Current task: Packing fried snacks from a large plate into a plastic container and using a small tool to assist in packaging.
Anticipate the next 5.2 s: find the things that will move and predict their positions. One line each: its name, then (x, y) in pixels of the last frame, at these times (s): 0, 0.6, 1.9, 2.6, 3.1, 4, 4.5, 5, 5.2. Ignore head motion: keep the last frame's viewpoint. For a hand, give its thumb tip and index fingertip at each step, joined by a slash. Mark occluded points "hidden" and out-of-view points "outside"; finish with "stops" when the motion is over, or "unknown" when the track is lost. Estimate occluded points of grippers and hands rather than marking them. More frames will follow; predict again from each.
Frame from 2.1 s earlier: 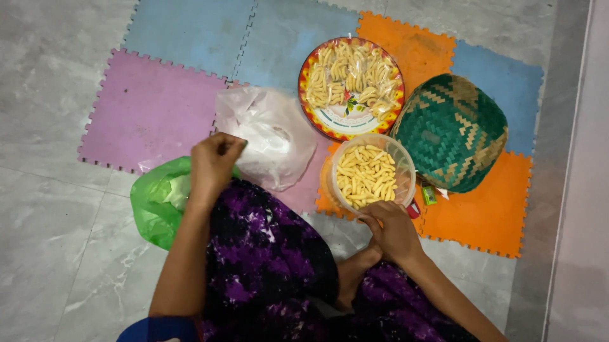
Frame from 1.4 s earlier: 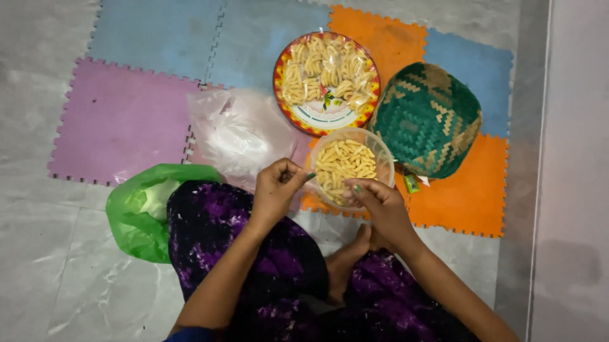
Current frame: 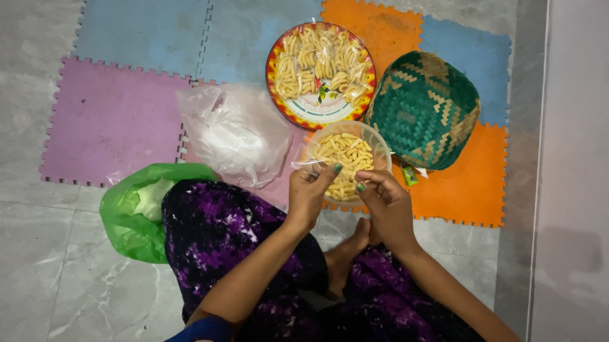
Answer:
small clear plastic pouch: (328, 169) (342, 174) (355, 164) (366, 163) (363, 156) (346, 151) (342, 149) stops
left hand: (339, 168)/(335, 177) (345, 173)/(333, 179) (355, 162)/(353, 132) (368, 170)/(362, 130) (368, 163)/(364, 117) (349, 157)/(345, 115) (339, 149)/(329, 111) stops
right hand: (359, 185)/(358, 175) (366, 187)/(360, 176) (342, 205)/(340, 179) (372, 182)/(365, 174) (369, 170)/(366, 143) (349, 199)/(359, 149) (347, 193)/(358, 148) (344, 194)/(346, 158) (346, 195)/(343, 160)

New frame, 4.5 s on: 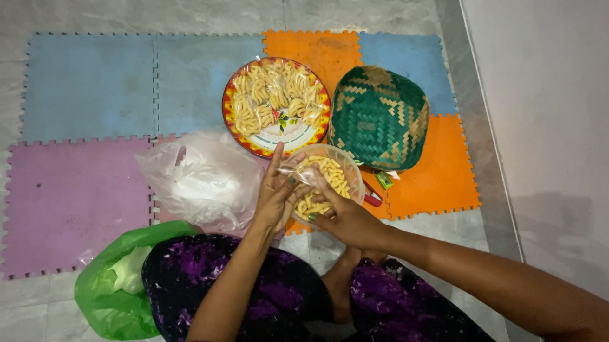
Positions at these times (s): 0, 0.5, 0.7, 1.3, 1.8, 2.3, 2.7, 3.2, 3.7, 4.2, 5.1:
small clear plastic pouch: (300, 176) (296, 174) (296, 175) (277, 167) (273, 165) (282, 167) (280, 165) (291, 164) (301, 169) (310, 172) (291, 161)
yellow fried snack stick: hidden hidden hidden hidden hidden hidden (326, 164) (308, 165) (298, 173) (302, 177) (280, 165)
left hand: (297, 177)/(279, 143) (297, 176)/(279, 143) (296, 177)/(277, 144) (273, 168)/(251, 141) (264, 166)/(244, 140) (277, 169)/(259, 144) (270, 166)/(255, 146) (274, 166)/(264, 147) (286, 171)/(281, 151) (290, 172)/(290, 151) (265, 163)/(264, 144)
right hand: (315, 218)/(315, 171) (313, 219)/(307, 183) (315, 220)/(305, 185) (330, 201)/(313, 173) (321, 189)/(308, 176) (317, 195)/(315, 190) (333, 169)/(331, 164) (317, 168)/(318, 165) (307, 190)/(291, 170) (311, 188)/(300, 171) (330, 172)/(320, 151)

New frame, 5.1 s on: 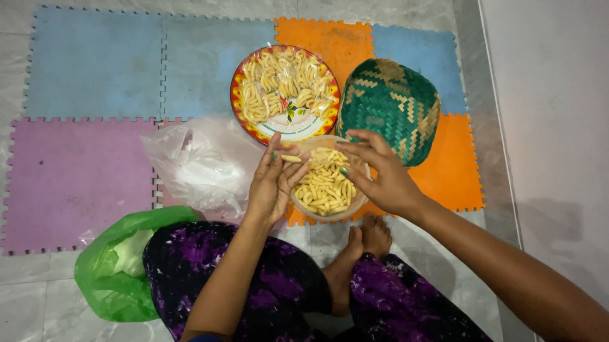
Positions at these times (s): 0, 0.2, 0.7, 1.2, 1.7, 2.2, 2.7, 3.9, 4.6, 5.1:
small clear plastic pouch: (303, 155) (301, 152) (302, 153) (305, 154) (302, 153) (307, 151) (318, 155) (324, 155) (324, 156) (303, 146)
yellow fried snack stick: (291, 158) (289, 154) (291, 155) (294, 156) (290, 156) (289, 155) (301, 159) (310, 159) (313, 163) (288, 150)
yellow fried snack stick: hidden hidden hidden hidden (329, 193) (349, 147) (333, 154) (319, 153) (317, 157) (288, 143)
left hand: (276, 155)/(276, 135) (274, 153)/(274, 133) (277, 154)/(275, 134) (280, 155)/(277, 135) (277, 155)/(275, 136) (276, 154)/(273, 136) (285, 157)/(287, 140) (305, 167)/(292, 140) (311, 171)/(298, 140) (284, 158)/(269, 130)
right hand: (344, 168)/(335, 146) (345, 172)/(339, 158) (328, 204)/(324, 192) (328, 201)/(326, 194) (335, 193)/(332, 188) (367, 147)/(362, 143) (352, 156)/(350, 151) (353, 157)/(342, 160) (347, 160)/(334, 159) (370, 142)/(348, 149)

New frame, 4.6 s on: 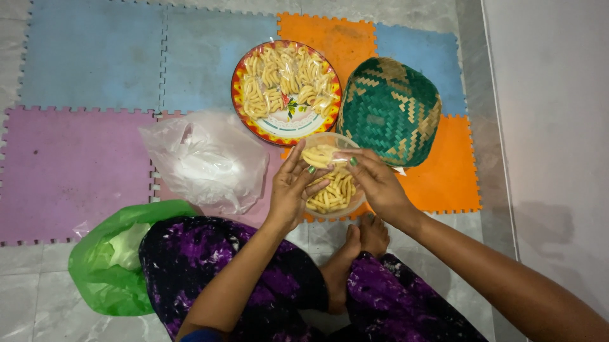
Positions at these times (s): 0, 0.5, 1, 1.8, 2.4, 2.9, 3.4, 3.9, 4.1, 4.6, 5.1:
small clear plastic pouch: (326, 156) (306, 144) (291, 140) (293, 141) (293, 141) (296, 141) (296, 143) (297, 142) (298, 143) (299, 143) (304, 145)
yellow fried snack stick: (315, 162) (290, 148) (277, 143) (281, 146) (281, 145) (283, 147) (284, 147) (283, 147) (285, 147) (286, 149) (290, 151)
yellow fried snack stick: (319, 157) (290, 142) (277, 138) (280, 139) (280, 139) (281, 139) (283, 141) (282, 140) (284, 140) (285, 142) (291, 144)
left hand: (312, 170)/(300, 139) (286, 156)/(271, 128) (269, 152)/(258, 125) (273, 154)/(263, 127) (273, 153)/(264, 126) (275, 154)/(266, 128) (277, 155)/(267, 127) (276, 154)/(267, 128) (278, 155)/(270, 129) stops
right hand: (350, 160)/(336, 159) (373, 142)/(350, 149) (351, 171)/(342, 162) (339, 180)/(331, 178) (339, 182)/(339, 183) (341, 190)/(336, 181) (335, 185)/(340, 183) (336, 194)/(342, 183) (335, 187)/(332, 172) (334, 182)/(342, 181) (355, 166)/(354, 161)

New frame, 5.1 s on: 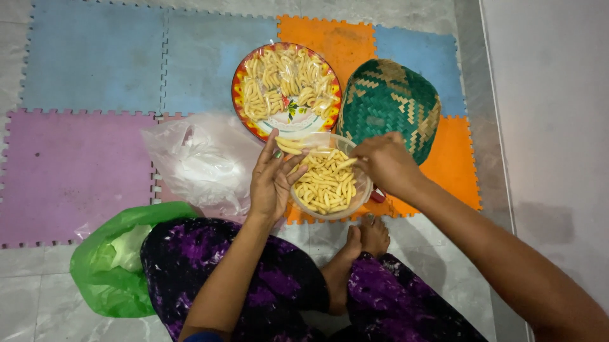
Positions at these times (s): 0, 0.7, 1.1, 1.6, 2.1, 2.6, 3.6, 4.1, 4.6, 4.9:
small clear plastic pouch: (304, 144) (311, 145) (321, 149) (325, 154) (319, 149) (321, 154) (303, 142) (294, 142) (298, 143) (303, 145)
yellow fried snack stick: (289, 150) (295, 150) (307, 157) (315, 161) (306, 156) (312, 161) (287, 147) (280, 148) (285, 149) (291, 151)
yellow fried snack stick: (290, 143) (296, 145) (309, 152) (318, 157) (307, 151) (314, 156) (287, 143) (281, 142) (285, 144) (291, 145)
yellow fried snack stick: (347, 163) (350, 144) (336, 150) (329, 152) (323, 147) (320, 151) (290, 137) (285, 138) (288, 139) (295, 141)
left hand: (281, 157)/(274, 130) (288, 158)/(280, 131) (298, 162)/(291, 136) (308, 168)/(302, 143) (301, 165)/(291, 140) (309, 166)/(299, 140) (276, 153)/(270, 130) (268, 152)/(264, 128) (269, 153)/(271, 131) (276, 156)/(278, 135)
right hand: (354, 165)/(354, 160) (366, 144)/(361, 140) (353, 151)/(353, 148) (350, 160)/(347, 152) (363, 146)/(346, 144) (353, 150)/(334, 153) (365, 138)/(343, 147) (350, 169)/(339, 157) (334, 174)/(335, 174) (329, 175)/(338, 176)

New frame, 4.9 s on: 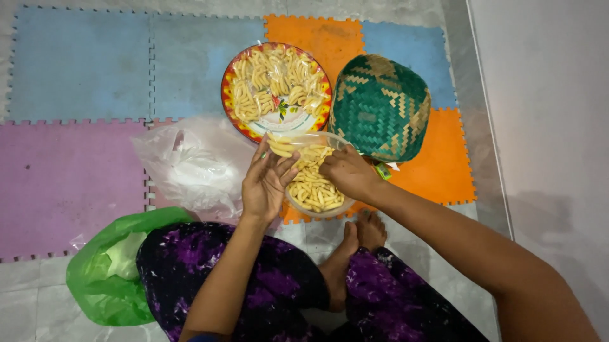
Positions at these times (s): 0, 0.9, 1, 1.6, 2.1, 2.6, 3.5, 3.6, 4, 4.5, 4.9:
small clear plastic pouch: (293, 145) (297, 144) (297, 144) (296, 144) (295, 143) (296, 144) (298, 143) (299, 142) (296, 142) (299, 142) (308, 151)
yellow fried snack stick: (281, 152) (283, 152) (283, 152) (282, 151) (281, 151) (282, 151) (283, 150) (284, 149) (280, 147) (283, 149) (296, 159)
yellow fried snack stick: (281, 146) (284, 146) (284, 146) (283, 146) (282, 145) (283, 146) (283, 144) (283, 143) (280, 142) (283, 144) (295, 153)
yellow fried snack stick: (285, 142) (287, 141) (287, 141) (286, 141) (283, 139) (284, 140) (285, 139) (286, 138) (282, 137) (286, 139) (298, 148)
yellow fried snack stick: hidden hidden hidden hidden hidden hidden (346, 147) (345, 145) (340, 138) (335, 135) (327, 145)
left hand: (265, 158)/(268, 136) (269, 156)/(272, 134) (269, 156)/(272, 135) (268, 156)/(271, 135) (265, 155)/(269, 133) (266, 155)/(270, 133) (269, 155)/(269, 132) (269, 155)/(267, 131) (273, 156)/(263, 130) (277, 157)/(267, 132) (290, 163)/(283, 146)
right hand: (321, 174)/(330, 175) (323, 167)/(327, 167) (324, 170)/(324, 168) (323, 178)/(320, 173) (336, 164)/(330, 156) (352, 150)/(354, 154) (353, 148)/(355, 145) (354, 147)/(354, 144) (355, 143)/(353, 137) (350, 141)/(348, 134) (342, 151)/(339, 141)

